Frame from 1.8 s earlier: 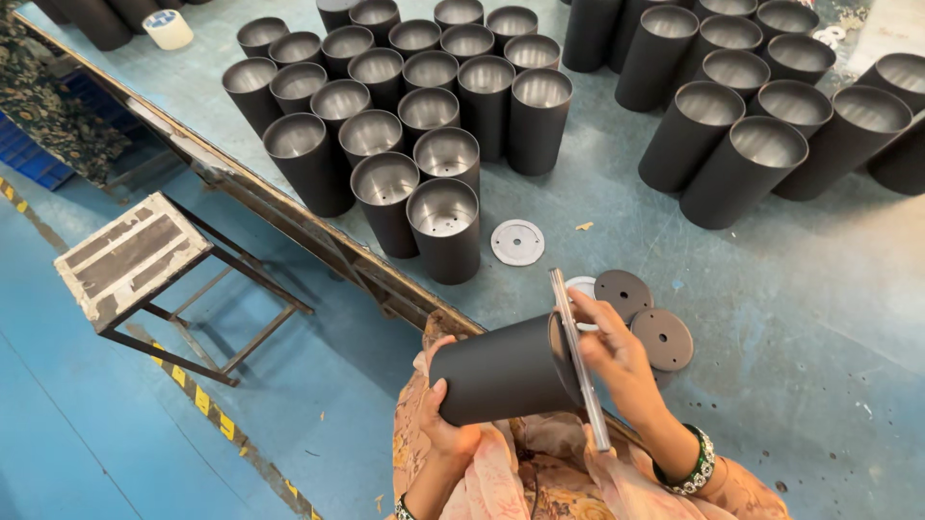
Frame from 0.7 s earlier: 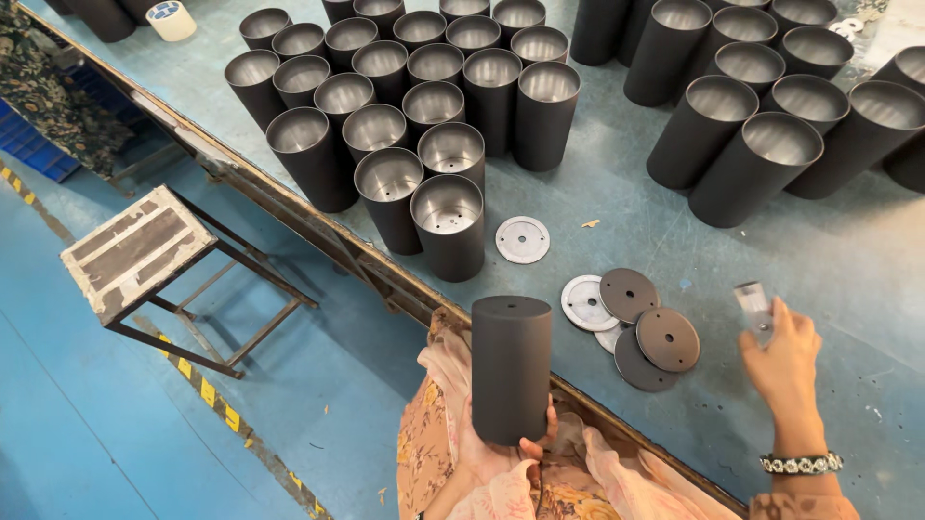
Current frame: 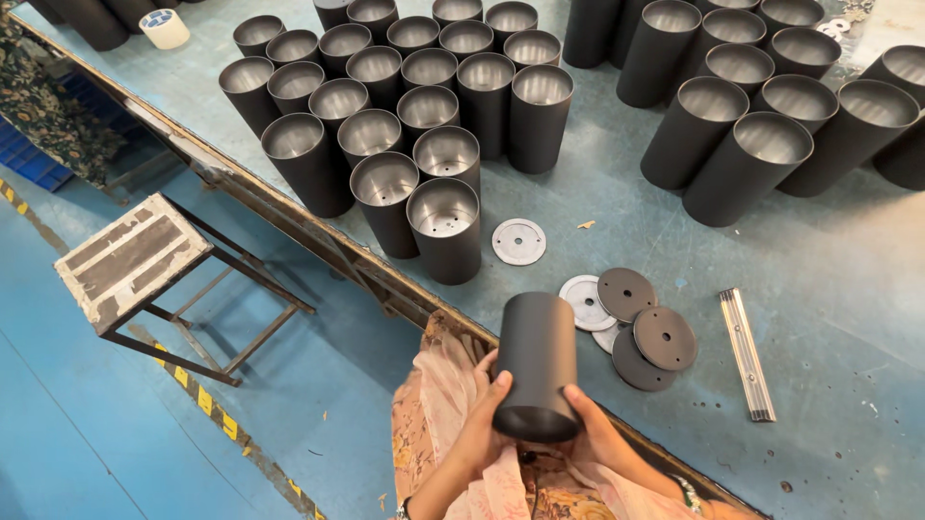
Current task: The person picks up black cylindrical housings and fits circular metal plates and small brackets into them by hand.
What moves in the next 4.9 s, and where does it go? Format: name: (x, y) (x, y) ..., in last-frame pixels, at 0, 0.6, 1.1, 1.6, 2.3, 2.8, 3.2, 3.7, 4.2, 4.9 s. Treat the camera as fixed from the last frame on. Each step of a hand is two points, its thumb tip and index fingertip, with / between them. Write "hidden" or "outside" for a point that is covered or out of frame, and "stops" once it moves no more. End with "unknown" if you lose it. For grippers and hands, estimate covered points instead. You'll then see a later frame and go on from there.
left hand: (500, 375)/(499, 354) (500, 380)/(490, 355) (511, 393)/(494, 350) (504, 386)/(492, 358) (537, 405)/(501, 344) (490, 368)/(483, 352) (509, 409)/(486, 349) (534, 404)/(493, 351) (507, 365)/(533, 365) (507, 370)/(523, 368)
right hand: (572, 389)/(539, 397) (570, 385)/(529, 400) (575, 406)/(531, 413) (566, 392)/(520, 429) (572, 390)/(535, 407) (572, 387)/(531, 401) (579, 393)/(536, 416) (584, 394)/(538, 411) (591, 366)/(532, 382) (576, 386)/(522, 408)

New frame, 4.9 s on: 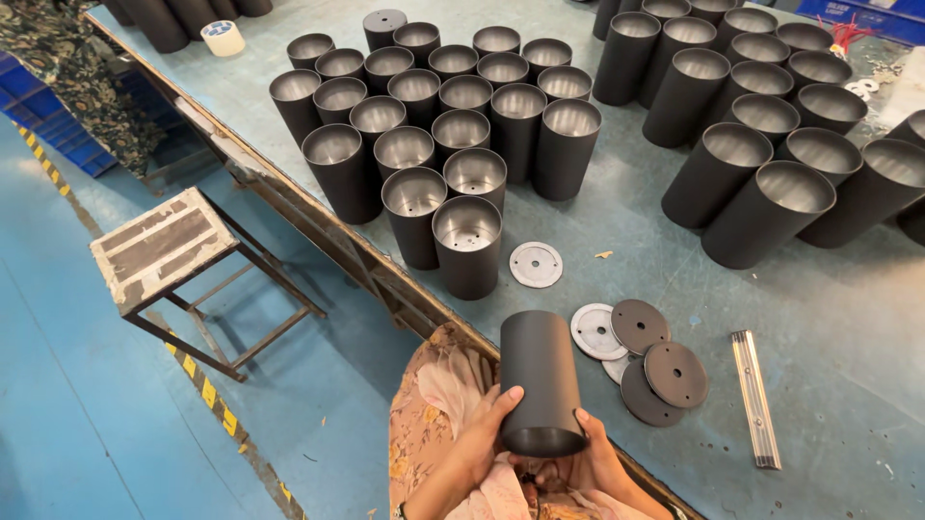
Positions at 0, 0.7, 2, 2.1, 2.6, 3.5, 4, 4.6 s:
black cylindrical housing: (541, 383) (537, 389) (546, 411) (551, 420) (565, 435) (560, 444) stops
ribbed metal bar with two pins: (756, 400) (756, 400) (652, 368) (627, 367) (584, 350) (562, 387) (556, 391) (565, 397)
left hand: (515, 389)/(530, 388) (512, 411)/(517, 371) (552, 476)/(505, 371) (555, 488)/(506, 381) (561, 502)/(524, 391) (559, 502)/(522, 394) (562, 504)/(520, 400) (564, 492)/(543, 407)
right hand: (582, 411)/(526, 430) (582, 444)/(550, 424) (665, 378)/(655, 368) (640, 383)/(628, 366) (596, 382)/(574, 356) (566, 414)/(546, 376) (564, 415)/(543, 382) (564, 414)/(552, 388)

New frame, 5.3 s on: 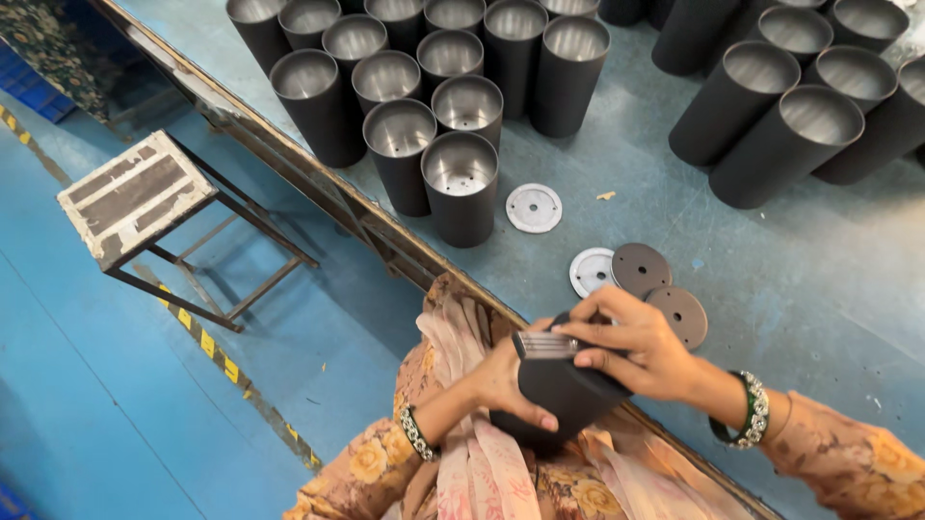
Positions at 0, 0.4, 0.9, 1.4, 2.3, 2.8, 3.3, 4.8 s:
black cylindrical housing: (561, 390) (555, 377) (545, 346) (530, 336) (545, 371) (549, 373) (543, 361) (486, 299)
ribbed metal bar with two pins: (582, 347) (581, 333) (580, 288) (577, 312) (599, 356) (621, 358) (616, 349) (548, 263)
left hand: (551, 425)/(569, 335) (543, 407)/(566, 325) (510, 299)/(544, 304) (544, 422)/(484, 318) (533, 436)/(515, 353) (519, 440)/(495, 353) (511, 418)/(485, 332) (419, 316)/(427, 269)
right hand: (579, 363)/(563, 330) (581, 349)/(562, 319) (574, 270)/(559, 276) (577, 285)/(563, 290) (604, 298)/(559, 310) (631, 303)/(577, 296) (626, 294)/(582, 290) (524, 248)/(512, 205)

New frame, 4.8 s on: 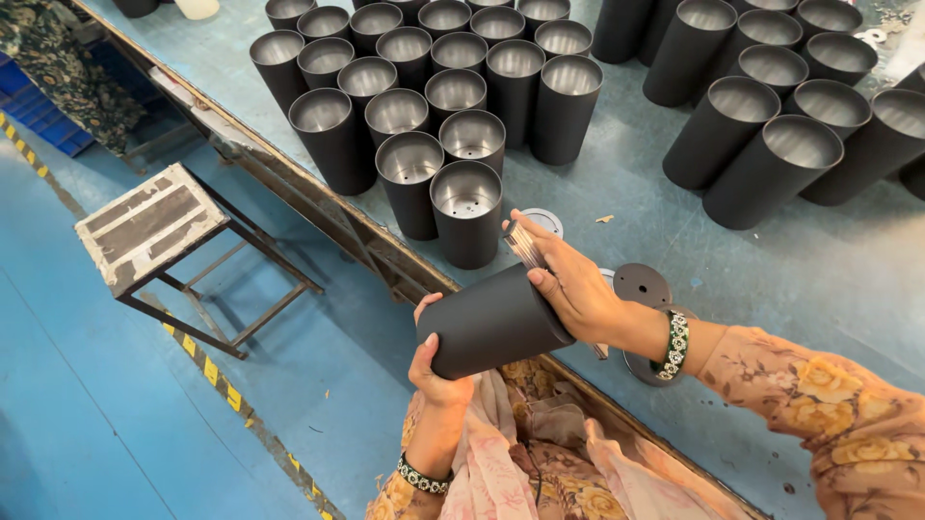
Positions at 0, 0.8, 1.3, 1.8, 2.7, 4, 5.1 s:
black cylindrical housing: (494, 322) (502, 349) (507, 365) (512, 369) (518, 383) (489, 333) (534, 391)
ribbed metal bar with two pins: (554, 286) (564, 318) (563, 334) (569, 333) (582, 349) (660, 328) (783, 343)
left hand: (430, 340)/(437, 294) (445, 356)/(450, 325) (442, 368)/(462, 334) (450, 374)/(462, 335) (458, 402)/(461, 361) (460, 345)/(434, 315) (467, 368)/(509, 356)
right hand: (531, 272)/(518, 233) (558, 282)/(522, 273) (556, 341)/(542, 302) (563, 345)/(562, 311) (571, 340)/(558, 324) (663, 285)/(639, 290) (528, 439)/(523, 345)

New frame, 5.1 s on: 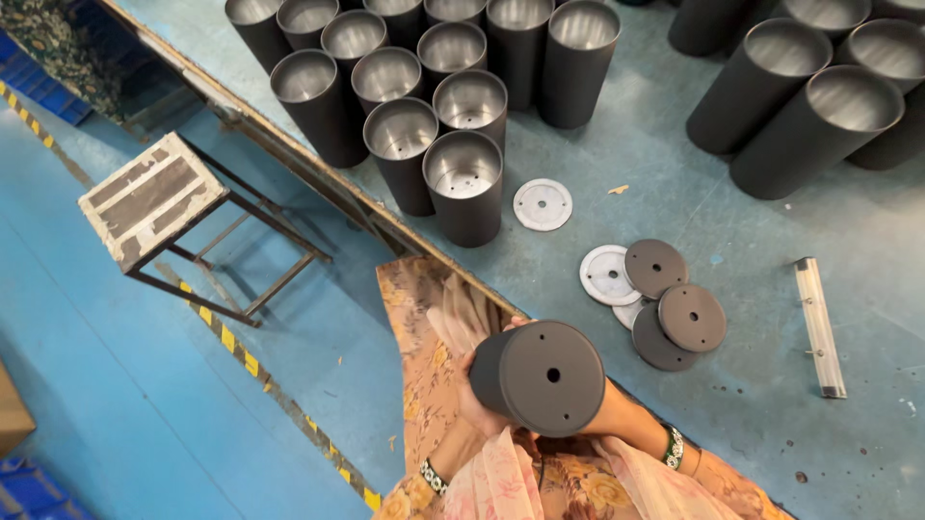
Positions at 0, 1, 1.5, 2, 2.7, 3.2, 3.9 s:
black cylindrical housing: (538, 377) (557, 405) (560, 410) (562, 413) (574, 400) (539, 345) (546, 332)
left hand: (470, 351)/(514, 337) (491, 347)/(537, 334) (499, 350)/(541, 345) (500, 348)/(545, 341) (523, 312)/(582, 314) (493, 357)/(501, 338) (501, 345)/(510, 328)
right hand: (530, 432)/(524, 334) (546, 378)/(555, 338) (542, 402)/(554, 341) (548, 395)/(559, 347) (570, 383)/(591, 340) (580, 346)/(543, 351) (587, 328)/(548, 336)

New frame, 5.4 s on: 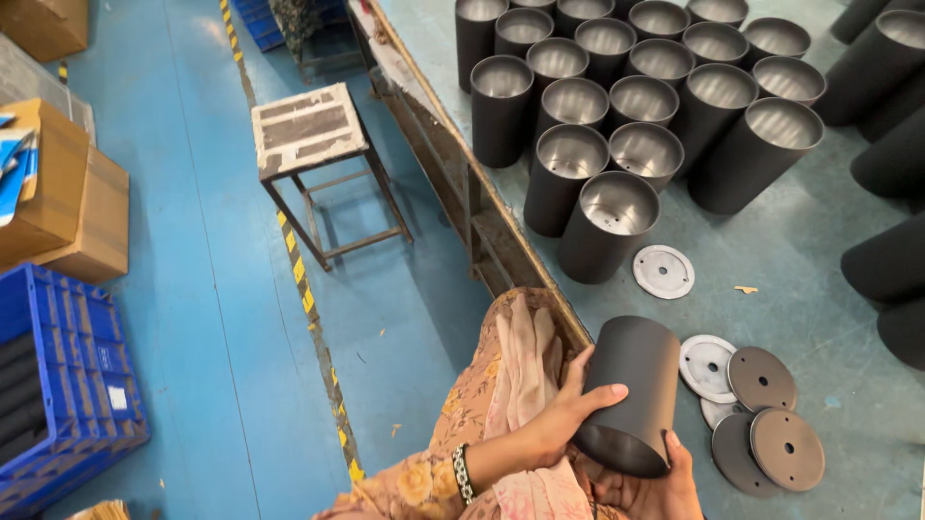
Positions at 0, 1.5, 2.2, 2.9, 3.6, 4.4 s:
black cylindrical housing: (627, 394) (610, 388) (609, 400) (652, 394) (663, 370) (682, 370)
ribbed metal bar with two pins: outside outside outside outside outside (776, 362)
left hand: (619, 385)/(597, 345) (591, 387)/(587, 357) (601, 405)/(593, 368) (640, 455)/(634, 328) (651, 430)/(637, 318) (648, 424)/(654, 299)
right hand: (673, 430)/(602, 433) (616, 445)/(570, 442) (615, 468)/(581, 445) (610, 454)/(644, 398) (882, 495)/outside (758, 359)/(747, 318)

